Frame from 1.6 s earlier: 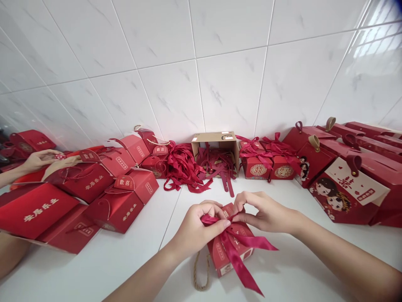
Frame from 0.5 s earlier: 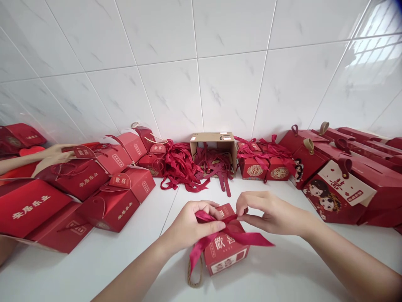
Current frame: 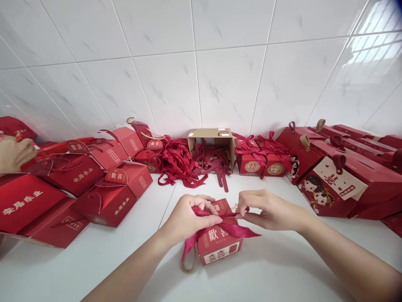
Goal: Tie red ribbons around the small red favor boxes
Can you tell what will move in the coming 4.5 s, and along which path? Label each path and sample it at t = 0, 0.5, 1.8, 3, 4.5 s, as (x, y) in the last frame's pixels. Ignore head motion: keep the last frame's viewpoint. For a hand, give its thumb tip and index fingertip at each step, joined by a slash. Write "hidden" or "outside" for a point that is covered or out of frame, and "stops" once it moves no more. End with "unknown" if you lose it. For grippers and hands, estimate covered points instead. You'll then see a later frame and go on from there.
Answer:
small red favor box with bow and rope handle: (218, 236) (218, 235) (257, 145) (243, 135) (243, 135)
left hand: (222, 220)/(217, 218) (221, 221)/(214, 216) (193, 206)/(197, 195) (199, 210)/(202, 204) unknown
right hand: (241, 215)/(243, 221) (240, 214)/(257, 222) (259, 126)/(259, 127) (239, 117)/(252, 99) (205, 187)/(205, 189)

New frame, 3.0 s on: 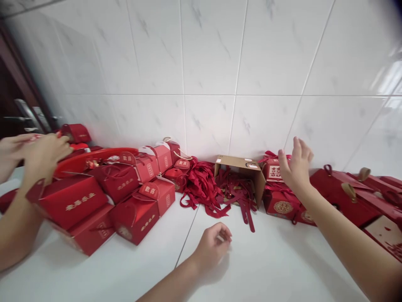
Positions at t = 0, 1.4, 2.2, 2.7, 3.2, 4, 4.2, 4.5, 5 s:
small red favor box with rounded flaps: (160, 195) hidden (212, 247) (218, 244) (218, 243) (218, 242) (218, 241) (218, 242) (228, 246)
red satin ribbon: hidden (219, 211) (321, 246) (280, 261) (277, 258) (269, 266) (259, 262) (254, 244) (266, 236)
right hand: (278, 153)/(292, 138) (230, 217)/(231, 220) (346, 185)/(342, 205) (252, 233)/(268, 233) (246, 231)/(262, 232) (238, 235)/(253, 233) (239, 224)/(235, 213) (252, 205)/(251, 211) (269, 200)/(271, 217)

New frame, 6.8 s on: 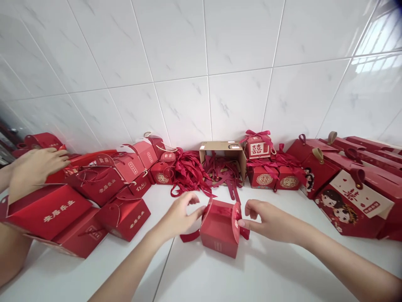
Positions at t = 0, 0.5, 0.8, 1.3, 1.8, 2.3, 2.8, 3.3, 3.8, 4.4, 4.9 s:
small red favor box with rounded flaps: (220, 228) (224, 227) (224, 226) (223, 226) (225, 226) (216, 227) (217, 226) (220, 237) (227, 251) (240, 267) (248, 276)
red satin ribbon: (225, 213) (236, 212) (226, 214) (223, 214) (225, 212) (218, 209) (217, 208) (219, 216) (226, 224) (244, 219) (251, 225)
left hand: (202, 203)/(198, 205) (204, 215)/(195, 231) (200, 221)/(187, 234) (183, 221)/(172, 228) (202, 238)/(205, 235) (180, 218)/(178, 212) (166, 202)/(157, 206) (173, 181)/(172, 195) (185, 178)/(185, 197) (189, 174)/(191, 186) (199, 158)/(202, 160)
right hand: (239, 218)/(249, 221) (245, 215)/(253, 222) (255, 217)/(263, 221) (263, 217)/(273, 221) unknown

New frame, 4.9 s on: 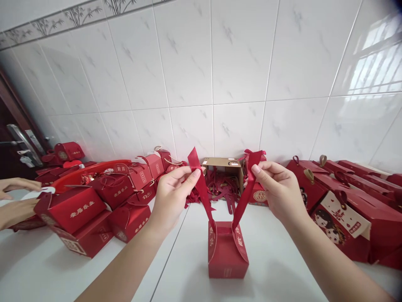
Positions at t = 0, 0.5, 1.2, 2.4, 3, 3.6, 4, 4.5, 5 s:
small red favor box with rounded flaps: (227, 250) (225, 251) (219, 244) (223, 251) (223, 247) (226, 249) (228, 249) (229, 248) (229, 245)
red satin ribbon: (235, 221) (234, 223) (228, 218) (220, 212) (221, 221) (225, 237) (226, 235) (228, 237) (232, 235)
left hand: (201, 171)/(204, 173) (203, 170)/(204, 169) (197, 167)/(202, 167) (210, 201)/(212, 189) (171, 216)/(179, 210) (195, 232)/(199, 231) (214, 239)/(208, 230) (218, 239)/(201, 246) (215, 231)/(210, 218)
right hand: (253, 168)/(254, 171) (250, 167)/(248, 167) (252, 160)/(251, 166) (227, 202)/(213, 206) (273, 216)/(269, 218) (258, 232)/(251, 222) (235, 230)/(236, 224) (238, 239)/(250, 242) (250, 236)/(259, 247)

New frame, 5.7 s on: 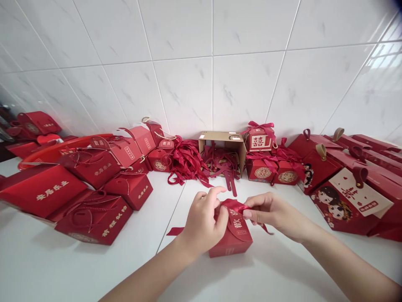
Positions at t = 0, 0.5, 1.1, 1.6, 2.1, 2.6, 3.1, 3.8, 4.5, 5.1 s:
red satin ribbon: (234, 206) (226, 204) (227, 213) (224, 220) (223, 210) (222, 207) (235, 200) (220, 207) (232, 193) (222, 208)
left hand: (221, 205)/(227, 193) (217, 202)/(217, 187) (211, 212)/(213, 202) (215, 210)/(201, 210) (216, 208)/(200, 208) (228, 209)/(222, 205) (247, 175)/(237, 152) (206, 218)/(205, 219) (233, 186)/(246, 188) (209, 204)/(221, 200)
right hand: (242, 213)/(243, 220) (230, 207)/(233, 214) (226, 212)/(224, 219) (227, 216)/(223, 226) (228, 209)/(225, 217) (226, 210)/(228, 212) (226, 209)/(231, 214) (229, 206)/(231, 211) (224, 212)/(231, 213) (228, 211)/(230, 214)

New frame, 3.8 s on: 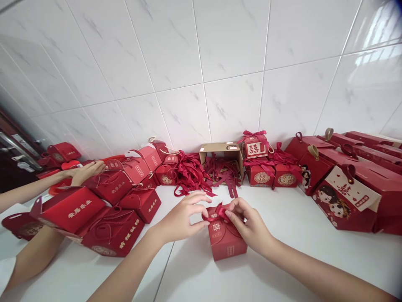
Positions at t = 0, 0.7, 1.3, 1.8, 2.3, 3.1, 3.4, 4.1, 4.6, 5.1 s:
small red favor box with rounded flaps: (226, 233) (224, 234) (225, 234) (225, 235) (227, 235) (227, 238) (226, 238) (225, 237) (227, 240) (228, 241)
red satin ribbon: (220, 212) (229, 198) (223, 213) (223, 214) (223, 215) (222, 212) (218, 215) (222, 208) (224, 211) (222, 217)
left hand: (209, 222)/(208, 224) (228, 192)/(240, 192) (211, 210)/(222, 206) (217, 212)/(218, 213) (215, 213)/(224, 217) (208, 221)/(199, 227) (193, 219)/(192, 222) (225, 177)/(218, 180) (219, 219)/(214, 224) (219, 224)/(213, 228)
right hand: (228, 210)/(230, 215) (224, 216)/(230, 217) (227, 214)/(230, 217) (225, 218)/(223, 211) (225, 215)/(225, 221) (226, 211)/(229, 218) (226, 216)/(222, 219) (222, 211)/(230, 226) (225, 212)/(231, 215) (225, 218)/(223, 221)

